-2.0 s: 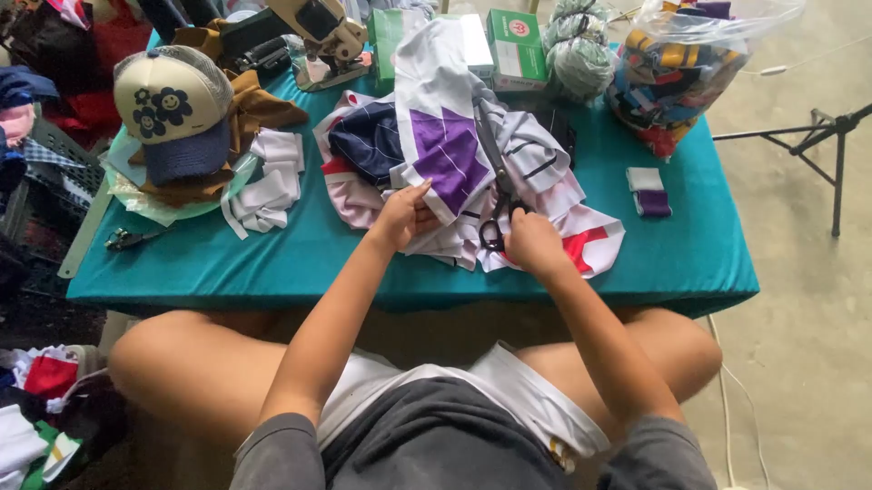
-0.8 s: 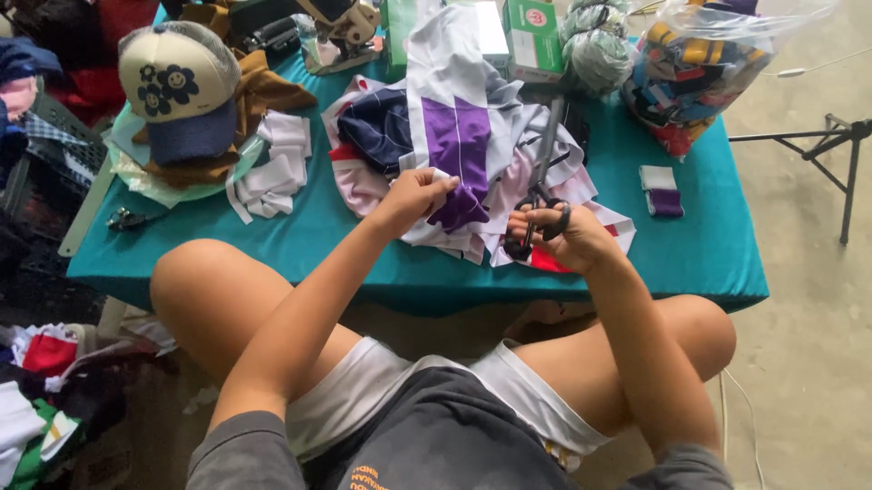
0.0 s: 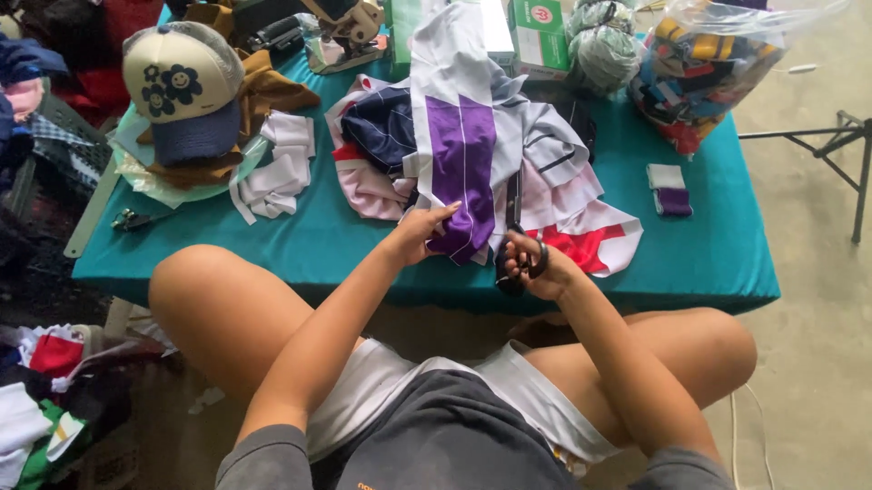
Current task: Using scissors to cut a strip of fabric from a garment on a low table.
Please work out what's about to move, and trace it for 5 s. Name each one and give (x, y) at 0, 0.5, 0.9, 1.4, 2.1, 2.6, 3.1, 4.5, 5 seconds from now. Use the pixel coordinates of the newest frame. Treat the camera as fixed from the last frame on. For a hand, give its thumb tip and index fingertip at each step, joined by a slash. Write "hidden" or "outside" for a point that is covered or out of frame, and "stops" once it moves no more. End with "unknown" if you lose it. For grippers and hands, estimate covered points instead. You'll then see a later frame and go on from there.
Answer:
large black scissors: (515, 229) (533, 219) (498, 248) (493, 252) (488, 254) (485, 252) (486, 258) (485, 257) (472, 219)
white and purple fabric piece: (458, 136) (454, 117) (439, 100) (447, 103) (446, 107) (448, 107) (451, 110) (453, 109) (453, 87)
left hand: (459, 206)/(453, 217) (444, 162)/(449, 175) (418, 141)/(410, 128) (445, 172)/(434, 151) (438, 144)/(441, 158) (446, 163)/(437, 164) (452, 170)/(443, 159) (451, 162)/(451, 159) (437, 96)/(436, 98)
right hand: (510, 231)/(507, 246) (551, 235)/(520, 253) (526, 299)/(510, 302) (514, 297)/(506, 306) (499, 300)/(499, 302) (492, 296)/(498, 303) (489, 299)/(497, 311) (487, 304)/(489, 313) (459, 262)/(471, 268)

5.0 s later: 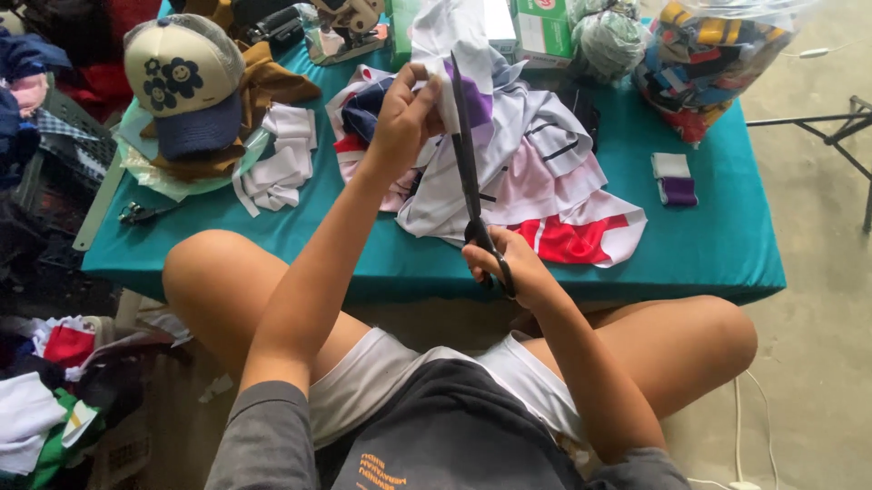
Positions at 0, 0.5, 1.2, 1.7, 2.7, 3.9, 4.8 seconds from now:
large black scissors: (474, 207) (477, 219) (482, 226) (479, 241) (542, 230) (488, 265) (492, 256)
white and purple fabric piece: (454, 73) (450, 81) (451, 87) (448, 88) (454, 113) (437, 98) (437, 99)
left hand: (438, 83)/(437, 85) (441, 96)/(440, 96) (443, 102)/(444, 104) (413, 96)/(419, 95) (452, 153)/(452, 166) (410, 107)/(417, 109) (440, 153)/(435, 119)
right hand: (461, 250)/(474, 256) (465, 263)/(478, 268) (464, 265)/(488, 279) (483, 287)/(495, 292) (541, 282)/(527, 270) (514, 320)/(514, 317) (504, 305)/(503, 307)

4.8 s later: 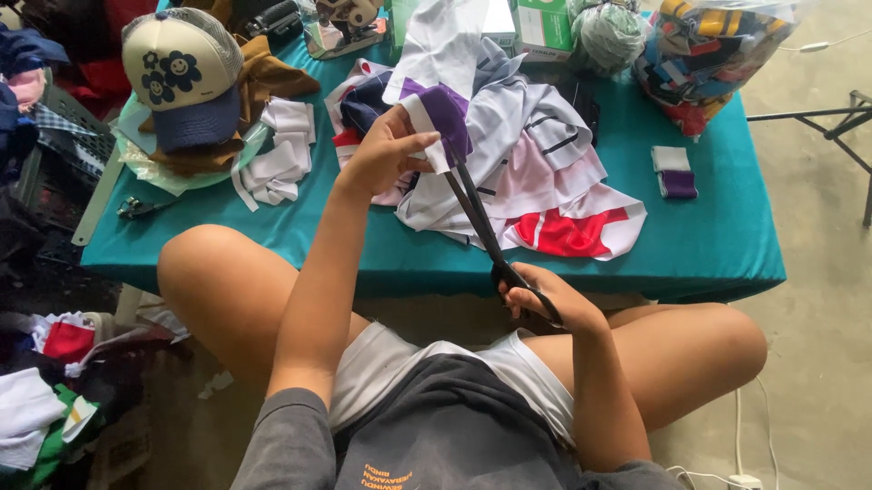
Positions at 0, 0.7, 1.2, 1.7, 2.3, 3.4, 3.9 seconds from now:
left hand: (438, 141)/(434, 108) (459, 163)/(456, 128) (458, 157)/(457, 129) (454, 165)/(453, 127) (455, 177)/(458, 117) (452, 183)/(457, 110) (453, 186)/(461, 115)
right hand: (504, 293)/(502, 297) (493, 284)/(494, 288) (491, 284)/(491, 288) (492, 285)/(492, 286) (487, 285)/(490, 281) (481, 280)/(491, 280) (480, 282)/(495, 281)

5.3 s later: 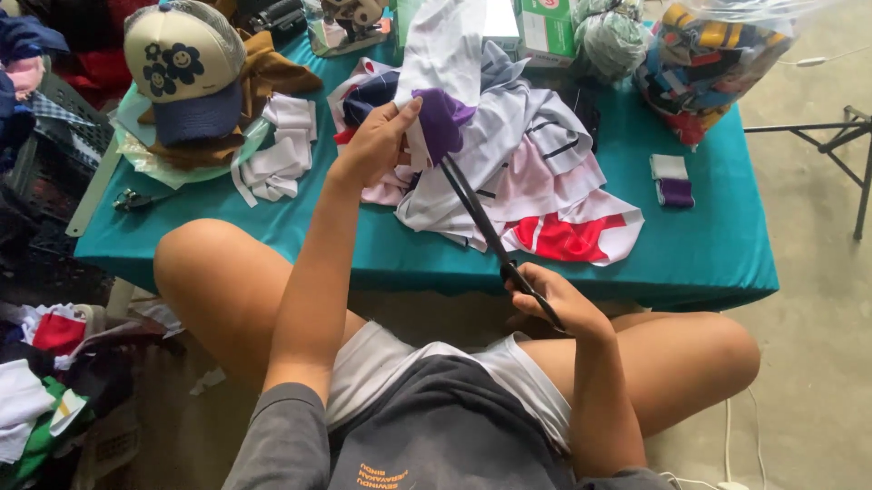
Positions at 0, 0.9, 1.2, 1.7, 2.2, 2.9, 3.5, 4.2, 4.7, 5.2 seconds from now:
large black scissors: (495, 242) (485, 241) (484, 238) (482, 239) (483, 236) (491, 233) (489, 232) (494, 226) (481, 230) (475, 236)
white and purple fabric piece: (440, 87) (439, 86) (443, 94) (443, 91) (440, 91) (446, 91) (449, 87) (453, 92) (455, 98) (448, 96)
left hand: (418, 103)/(433, 113) (426, 111)/(434, 121) (437, 120)/(444, 133) (437, 115)/(445, 117) (450, 116)/(448, 125) (470, 165)/(469, 142) (474, 166)/(474, 142) (492, 180)/(497, 163) (437, 116)/(480, 164) (430, 108)/(445, 125)
right hand: (507, 298)/(506, 290) (493, 292)/(493, 292) (488, 289)/(487, 287) (481, 283)/(482, 282) (480, 283)/(482, 280) (488, 281)/(485, 279) (487, 279)/(483, 278) (495, 272)/(482, 272) (480, 282)/(481, 282) (482, 294)/(483, 292)

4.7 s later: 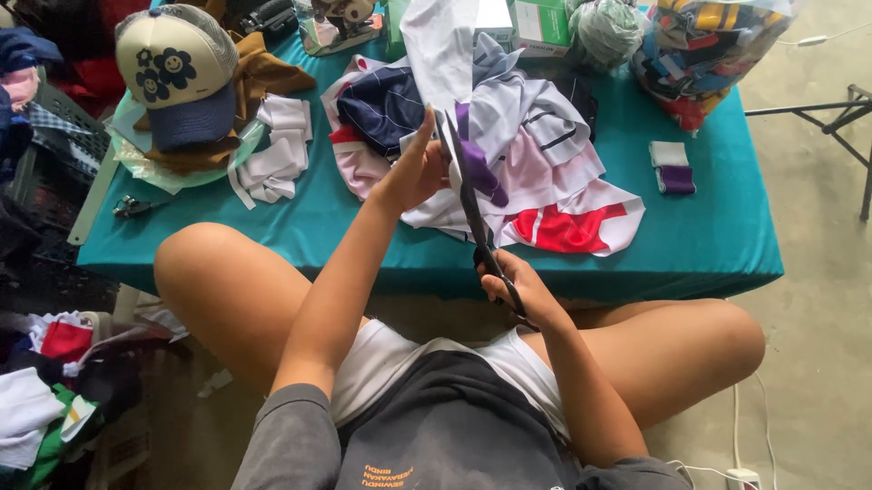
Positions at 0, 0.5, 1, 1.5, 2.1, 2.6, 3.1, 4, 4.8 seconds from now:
large black scissors: (476, 225) (470, 231) (478, 230) (481, 229) (489, 228) (486, 228) (487, 229) (485, 229) (551, 221)
white and purple fabric piece: (444, 93) (438, 91) (427, 88) (427, 88) (440, 87) (436, 90) (436, 91) (434, 92) (434, 103)
left hand: (427, 111)/(472, 159) (421, 103)/(437, 120) (434, 116)/(440, 115) (454, 144)/(444, 133) (469, 191)/(477, 138) (463, 193)/(473, 139) (461, 193)/(468, 141) (462, 195)/(471, 145) (430, 137)/(432, 152)
right hand: (476, 278)/(477, 277) (478, 290)/(480, 287) (482, 280)/(484, 279) (486, 279)/(484, 278) (492, 276)/(485, 273) (490, 281)/(489, 275) (481, 279)/(488, 277) (479, 272)/(490, 282) (537, 260)/(543, 265)

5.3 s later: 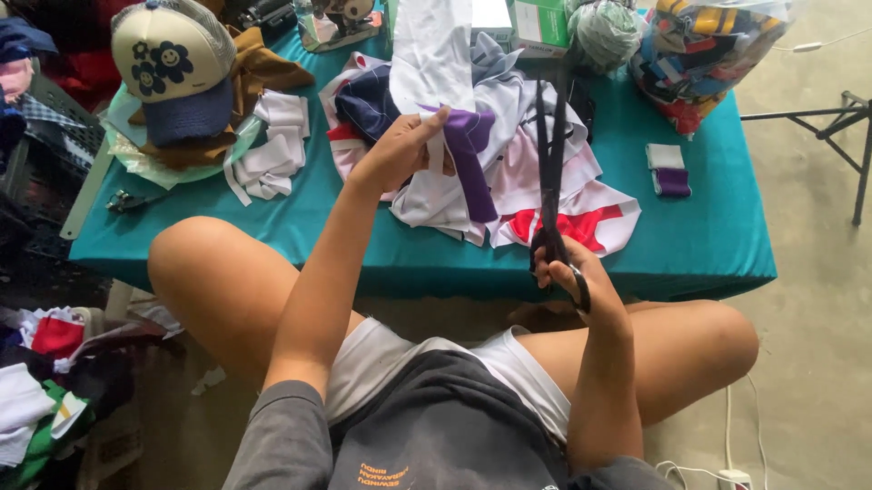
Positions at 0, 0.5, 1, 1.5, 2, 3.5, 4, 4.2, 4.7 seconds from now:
large black scissors: (549, 215) (512, 205) (501, 201) (500, 192) (498, 214) (483, 237) stops
white and purple fabric piece: (436, 101) (435, 93) (433, 86) (433, 99) (439, 86) (429, 79) (431, 82) (432, 77) (431, 74)
left hand: (447, 110)/(458, 141) (448, 155)/(452, 140) (453, 132)/(461, 125) (449, 140)/(449, 163) (459, 106)/(464, 111) (429, 95)/(407, 128) (447, 112)/(445, 127) (423, 96)/(420, 125) (421, 102)/(436, 102)
right hand: (547, 263)/(534, 256) (508, 261)/(502, 254) (494, 272)/(500, 254) (487, 255)/(496, 241) (496, 277)/(494, 268) (489, 293)/(493, 288) (486, 287)/(487, 282) stops

